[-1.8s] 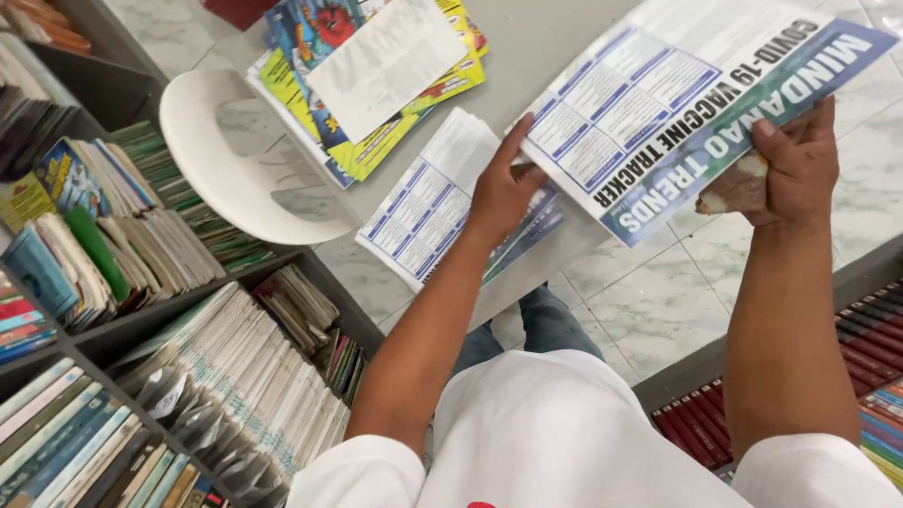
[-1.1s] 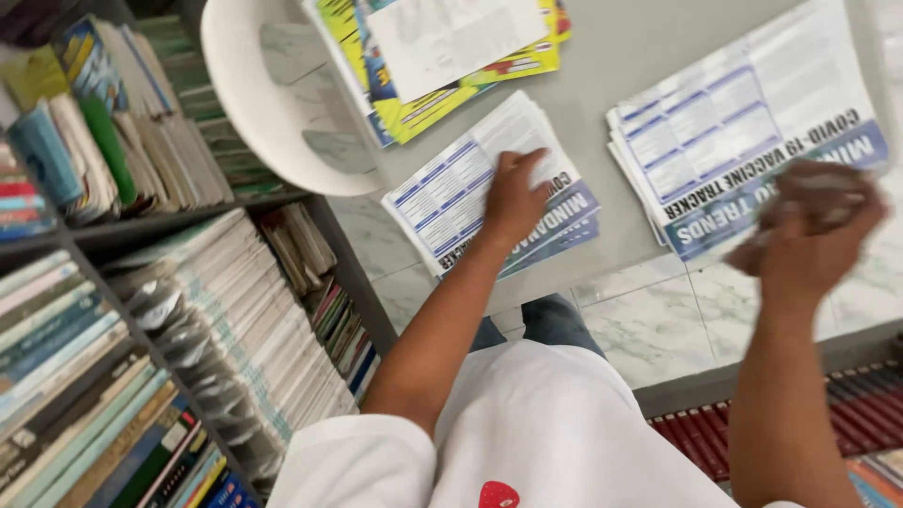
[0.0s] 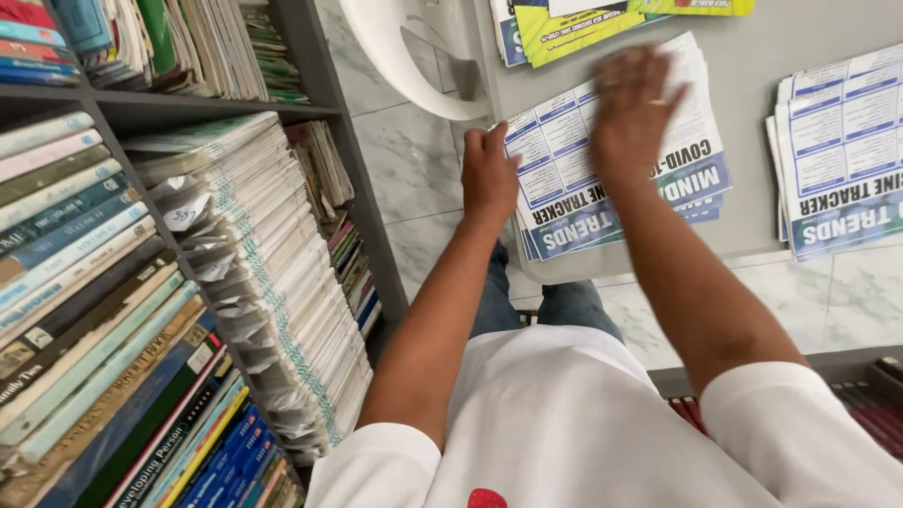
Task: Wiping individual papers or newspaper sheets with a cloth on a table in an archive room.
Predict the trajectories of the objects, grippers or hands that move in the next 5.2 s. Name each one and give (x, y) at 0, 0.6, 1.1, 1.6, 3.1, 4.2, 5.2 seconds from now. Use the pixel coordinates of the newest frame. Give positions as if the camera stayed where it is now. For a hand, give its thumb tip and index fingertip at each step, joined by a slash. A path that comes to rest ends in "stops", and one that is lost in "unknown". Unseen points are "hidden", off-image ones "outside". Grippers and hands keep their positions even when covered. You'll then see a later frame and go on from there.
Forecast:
brown wiping cloth: (621, 71) (678, 135) (588, 225) (709, 244) (603, 241) outside outside
Mindanao Trends newsletter sheet: (610, 145) (621, 149) (618, 157) (647, 163) (596, 167) (873, 198) (902, 161)
left hand: (523, 161)/(505, 127) (502, 152)/(509, 139) (510, 167)/(508, 143) (556, 235)/(565, 204) (514, 221)/(510, 209) (878, 314)/outside (553, 185)/(521, 144)
right hand: (609, 95)/(627, 54) (659, 151)/(685, 116) (585, 239)/(573, 211) (705, 185)/(699, 179) (610, 261)/(594, 232) outside outside

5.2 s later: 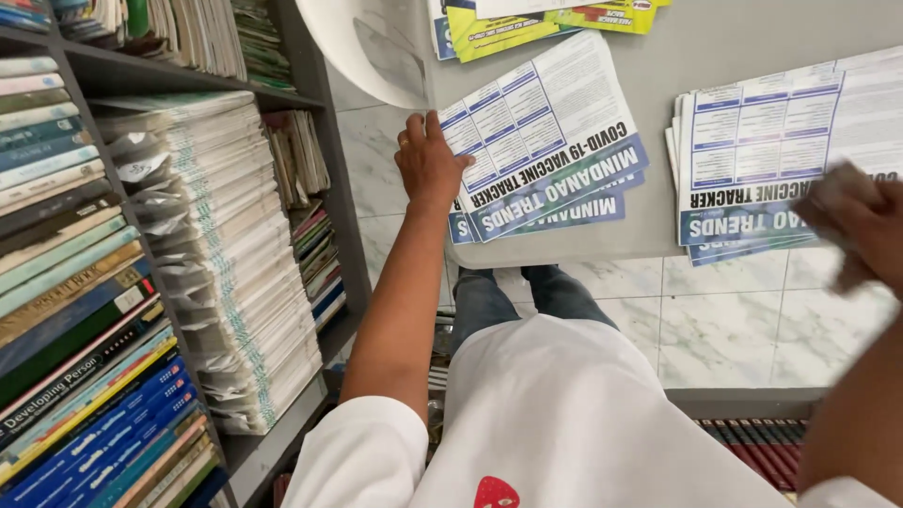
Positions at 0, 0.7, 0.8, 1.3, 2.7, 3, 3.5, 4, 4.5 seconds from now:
brown wiping cloth: (838, 212) (561, 142) (586, 114) (601, 91) (610, 143) (592, 57) (790, 47) (853, 133) (577, 126)
Mindanao Trends newsletter sheet: (539, 137) (518, 131) (517, 131) (516, 135) (538, 144) (544, 138) (538, 147) (614, 87) (547, 116)
left hand: (468, 156)/(435, 113) (461, 155)/(437, 125) (460, 152)/(434, 115) (458, 148)/(436, 116) (446, 150)/(454, 141) (459, 186)/(469, 164) (527, 135)/(522, 140) (475, 160)/(473, 164) (483, 203)/(486, 202)
right hand: (809, 181)/(806, 193) (573, 168)/(559, 135) (582, 143)/(586, 105) (598, 116)/(613, 74) (593, 168)/(604, 132) (593, 83)/(603, 40) (789, 76)/(781, 46) (870, 82)/(825, 135) (582, 154)/(564, 118)

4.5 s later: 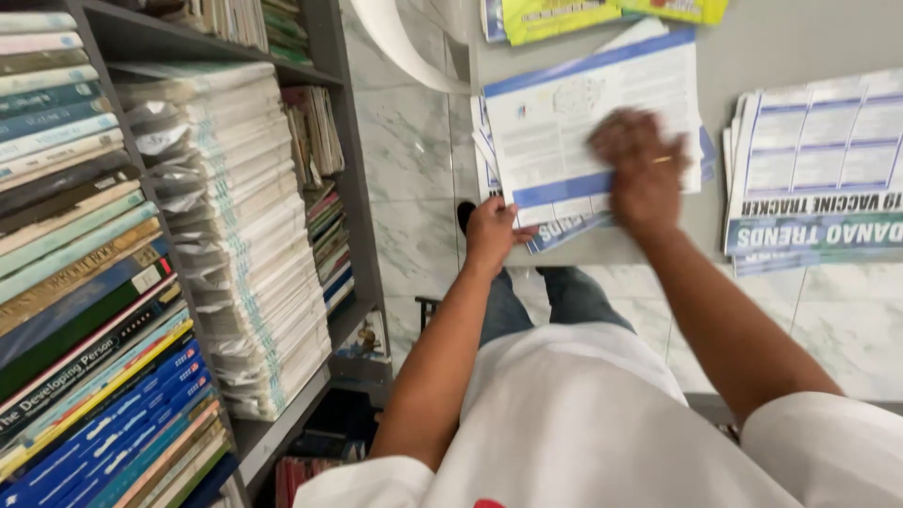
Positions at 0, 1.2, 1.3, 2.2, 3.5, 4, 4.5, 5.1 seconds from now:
brown wiping cloth: (618, 135) (574, 175) (596, 167) outside (626, 128) (607, 138) (517, 197) (515, 149)
Mindanao Trends newsletter sheet: (593, 124) (576, 131) (580, 125) outside (832, 166) stops
Mindanao Trends newsletter sheet: (666, 146) (666, 146) (666, 146) (666, 146) (602, 144) (595, 144) (594, 141) (605, 133)
left hand: (511, 207)/(514, 206) (487, 201)/(478, 178) (486, 192)/(459, 156) (686, 166)/(698, 144) (520, 165)/(491, 131) (520, 167)/(487, 135) (495, 153)/(499, 143) (483, 155)/(497, 139)
right hand: (621, 164)/(606, 127) (572, 212)/(560, 169) (616, 180)/(595, 163) outside (610, 155)/(637, 107) (593, 161)/(607, 121) (514, 217)/(502, 193) (520, 169)/(506, 136)

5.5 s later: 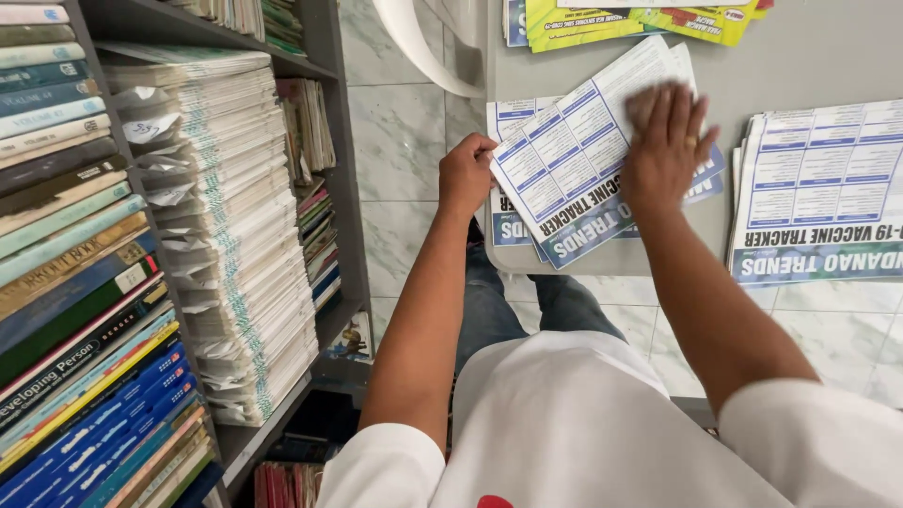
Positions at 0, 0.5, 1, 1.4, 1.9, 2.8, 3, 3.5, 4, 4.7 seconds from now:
brown wiping cloth: (650, 107) (556, 211) (878, 42) (630, 102) (640, 62) (492, 147) (536, 185) (646, 143) outside (839, 181)
Mindanao Trends newsletter sheet: (600, 151) (604, 134) (711, 98) (573, 105) (570, 120) (566, 127) (559, 122) (607, 134) outside outside
left hand: (488, 157)/(498, 150) (484, 160)/(495, 141) (559, 150)/(565, 134) (499, 189)/(503, 179) (506, 198)/(506, 187) (455, 141)/(490, 166) (487, 174)/(486, 170) (523, 164)/(480, 123) (684, 130)/(703, 111) (806, 133)/(835, 84)
right hand: (648, 133)/(665, 88) (556, 235)/(553, 199) (845, 150)/(882, 120) (628, 118)/(609, 115) (613, 88)/(664, 42) (475, 172)/(469, 138) (523, 223)/(524, 172) (662, 139)/(642, 127) outside (831, 198)/(863, 174)

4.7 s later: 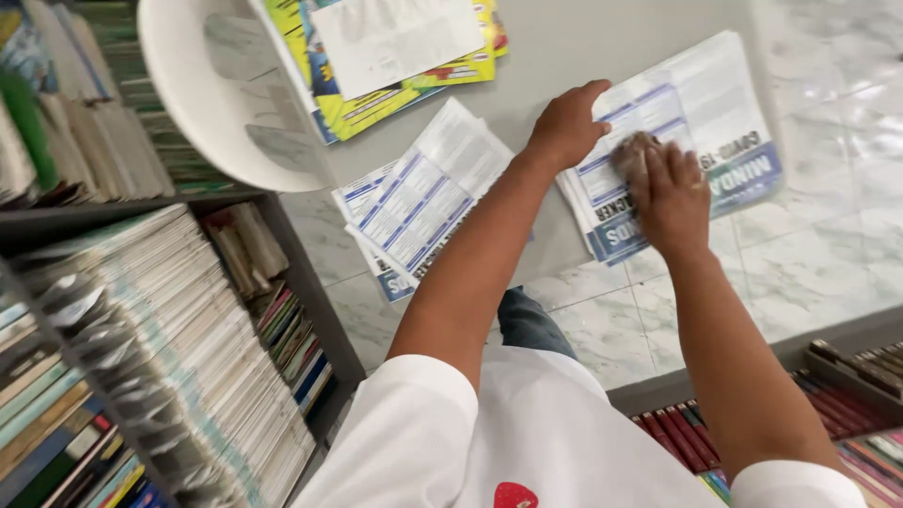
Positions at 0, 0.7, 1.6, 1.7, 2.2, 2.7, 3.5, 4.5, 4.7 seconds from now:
brown wiping cloth: (638, 161) (529, 136) (416, 150) (375, 201) (397, 281) (400, 244) (576, 81) (356, 255) (429, 247)
Mindanao Trends newsletter sheet: (674, 144) (581, 192) stops
Mindanao Trends newsletter sheet: (430, 190) (475, 184) (478, 189) (478, 184) (492, 210) (482, 209) (404, 174) (427, 186) (430, 189)
left hand: (602, 130)/(604, 86) (389, 242)/(360, 218) (373, 236)/(361, 222) (353, 231)/(356, 219) (362, 265)/(361, 257) (429, 293)/(428, 279) (339, 259)/(352, 243) (324, 249)/(351, 241) (358, 251)/(358, 243)
right hand: (639, 177)/(653, 149) (551, 163)/(537, 129) (424, 169)/(411, 143) (397, 219)/(366, 196) (415, 292)/(389, 278) (421, 253)/(397, 245) (582, 69)/(558, 76) (375, 272)/(343, 257) (449, 261)/(423, 245)

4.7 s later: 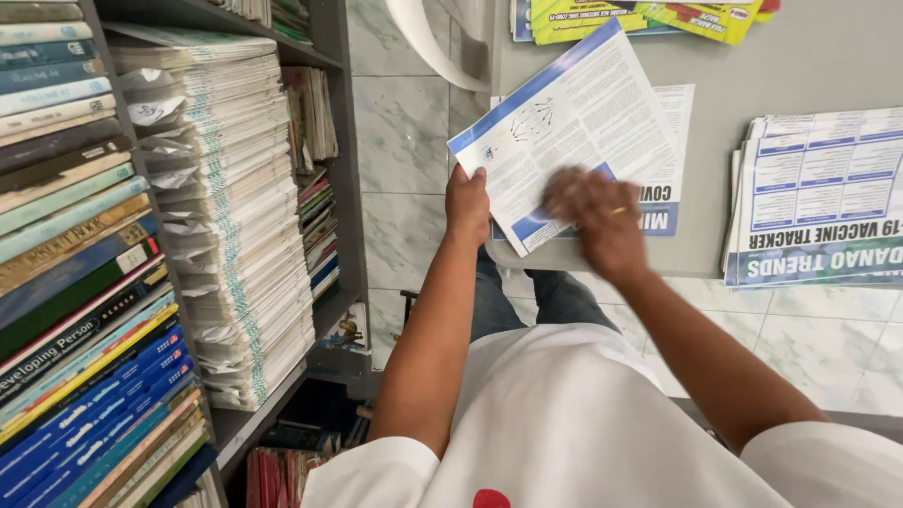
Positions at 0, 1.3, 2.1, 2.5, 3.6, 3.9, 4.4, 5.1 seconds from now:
brown wiping cloth: (567, 193) (902, 249) outside (823, 115) (512, 183) (661, 171) outside (574, 155)
Mindanao Trends newsletter sheet: (564, 134) (893, 176) (838, 192) stops
Mindanao Trends newsletter sheet: (656, 176) (656, 176) (656, 176) (656, 176) (600, 148) (601, 148) (682, 91) (581, 107)
left hand: (482, 166)/(480, 158) (733, 221)/(790, 191) (737, 212)/(741, 166) (520, 136)/(503, 83) (501, 110)/(503, 110) (508, 120)/(506, 110) (539, 180)/(554, 152) (511, 211)/(498, 194)
right hand: (579, 216)/(564, 188) outside outside (808, 152)/(834, 124) (503, 207)/(494, 166) (648, 191)/(670, 158) outside/(878, 126) (578, 169)/(566, 153)

